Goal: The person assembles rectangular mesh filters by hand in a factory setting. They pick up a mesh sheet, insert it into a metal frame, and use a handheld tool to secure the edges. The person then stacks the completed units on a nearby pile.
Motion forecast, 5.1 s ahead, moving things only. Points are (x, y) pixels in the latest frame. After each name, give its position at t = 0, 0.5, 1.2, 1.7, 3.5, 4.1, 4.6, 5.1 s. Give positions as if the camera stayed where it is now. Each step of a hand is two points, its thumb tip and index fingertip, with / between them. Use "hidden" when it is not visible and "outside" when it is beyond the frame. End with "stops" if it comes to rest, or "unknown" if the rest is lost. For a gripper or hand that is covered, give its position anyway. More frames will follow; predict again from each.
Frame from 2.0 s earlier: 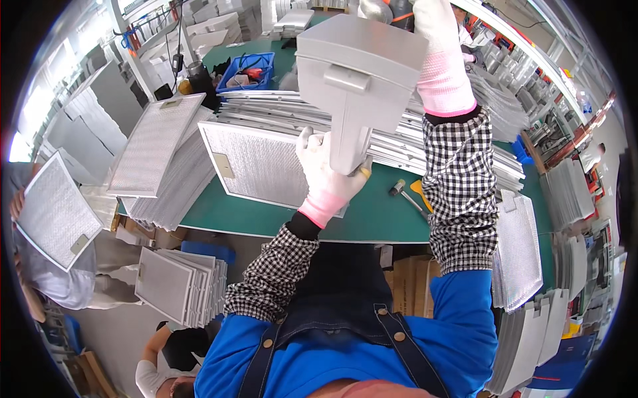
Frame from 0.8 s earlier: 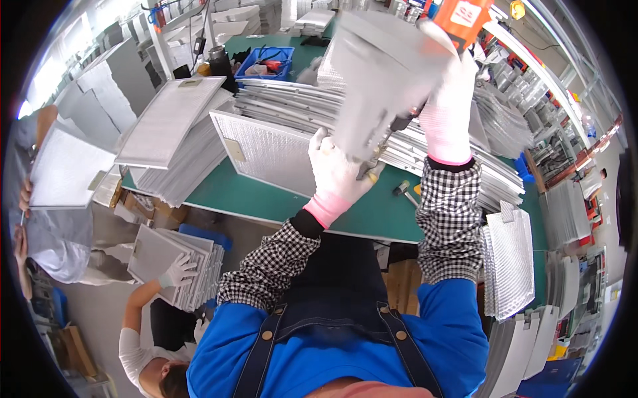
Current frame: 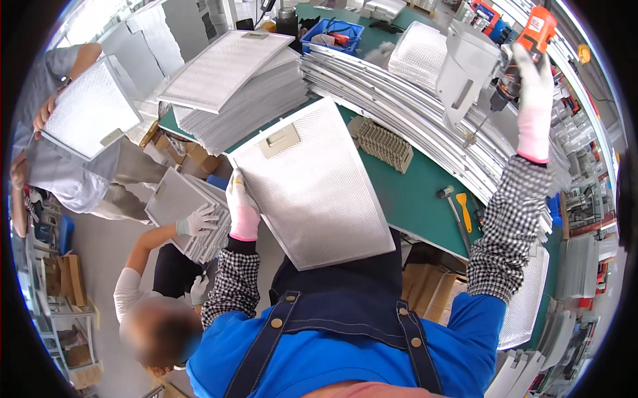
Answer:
orange electric screwdriver with gray screw feeder: (486, 66) (467, 22) hidden hidden (450, 124) (446, 139) (501, 95) (474, 7)
framed metal mesh filter: (314, 189) (328, 202) (332, 206) (321, 203) (384, 239) (381, 247) (378, 220) (332, 194)
left hand: (236, 171)/(245, 164) (259, 165)/(271, 161) (268, 151)/(271, 145) (264, 149)/(265, 141) (397, 210)/(408, 186) (397, 217)/(403, 196) (331, 223)/(334, 220) (285, 199)/(287, 199)
right hand: (519, 44)/(524, 38) (374, 120)/(366, 122) (383, 134)/(383, 128) (367, 136)/(367, 136) (501, 55)/(486, 68) (454, 137)/(461, 111) (532, 71)/(533, 64) (310, 75)/(301, 85)

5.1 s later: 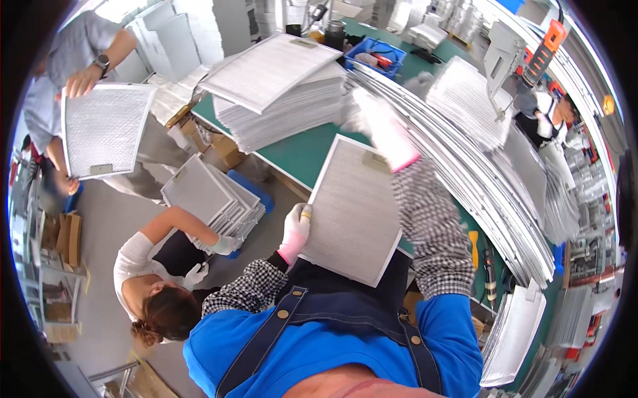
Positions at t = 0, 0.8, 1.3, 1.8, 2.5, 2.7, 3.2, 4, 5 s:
framed metal mesh filter: (354, 211) (340, 202) (294, 119) (277, 74) stops
framed metal mesh filter: (271, 70) (306, 46) (391, 34) (363, 83) (417, 118) (421, 165) (388, 162) (402, 215) (187, 189)
small black-handled hammer: (477, 259) (477, 259) (477, 259) (477, 259) (477, 259) (470, 250) (473, 250) (465, 250) hidden
left hand: (310, 206)/(311, 207) (293, 209)/(296, 206) (237, 147)/(235, 135) (268, 112)/(254, 56) (480, 236)/(486, 212) (489, 237)/(494, 217) (470, 208)/(471, 192) (378, 202)/(379, 169) (139, 246)/(124, 233)
right hand: (363, 95)/(351, 102) (345, 83)/(336, 82) (460, 140)/(446, 123) (445, 181)/(436, 161) (431, 235)/(418, 229) (464, 233)/(467, 227) (482, 234)/(477, 230) (452, 215)/(461, 200) (237, 102)/(241, 105)

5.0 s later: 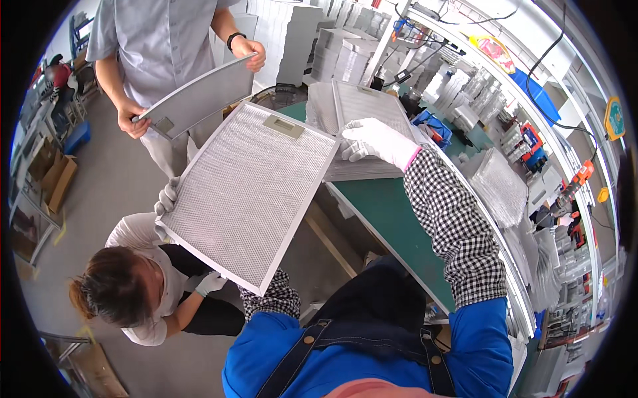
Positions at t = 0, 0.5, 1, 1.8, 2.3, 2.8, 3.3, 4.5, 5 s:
framed metal mesh filter: (249, 194) (249, 198) (289, 203) (314, 149) (327, 171) (324, 164) (324, 160) (393, 212) (408, 230)
left hand: (168, 234)/(160, 213) (169, 239)/(162, 226) (187, 217)/(182, 208) (226, 164)/(240, 161) (227, 151)/(240, 146) (234, 145)/(246, 135) (230, 140)/(241, 127) (353, 136)/(375, 131) (369, 144)/(394, 144)
right hand: (345, 134)/(342, 137) (337, 138)/(340, 141) (319, 92)/(327, 93) (319, 219)/(296, 199) (372, 109)/(373, 99) (450, 146)/(443, 127) (423, 169)/(416, 142) (376, 127)/(366, 118) (424, 263)/(418, 255)

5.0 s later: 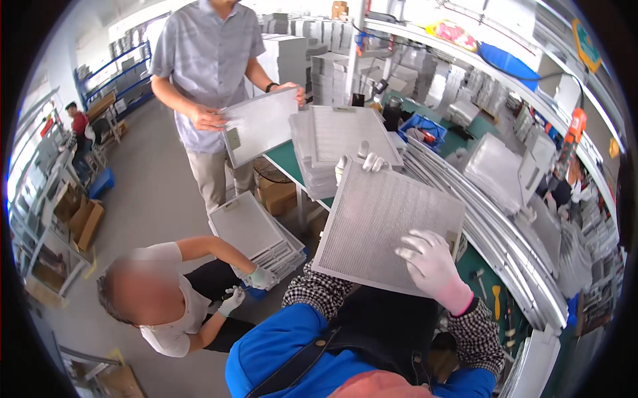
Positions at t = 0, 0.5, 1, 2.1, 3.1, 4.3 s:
framed metal mesh filter: (389, 229) (425, 244) (431, 226) (425, 211) stops
small black-handled hammer: (482, 289) (485, 293) hidden (476, 286) (494, 265) (516, 242)
left hand: (341, 156)/(362, 150) (405, 166)/(424, 173) (498, 277)/(497, 254) (494, 245)/(491, 234) (482, 237)/(482, 221) (484, 241)/(479, 232)
right hand: (411, 260)/(401, 252) (482, 294)/(485, 286) (470, 280)/(476, 276) (482, 262)/(476, 268) (500, 252)/(490, 259) (508, 247)/(508, 231)

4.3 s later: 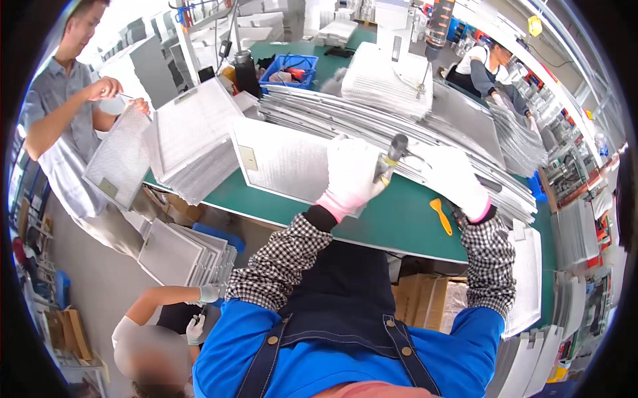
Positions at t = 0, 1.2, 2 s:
orange electric screwdriver with gray screw feeder: (411, 26) (432, 60) (387, 81)
small black-handled hammer: (424, 166) (436, 218) (436, 218)
left hand: (387, 172)/(376, 164) (391, 171)/(380, 159) (383, 172)/(387, 153)
right hand: (420, 170)/(412, 152) (455, 23)/(449, 20) (429, 1)/(420, 20)

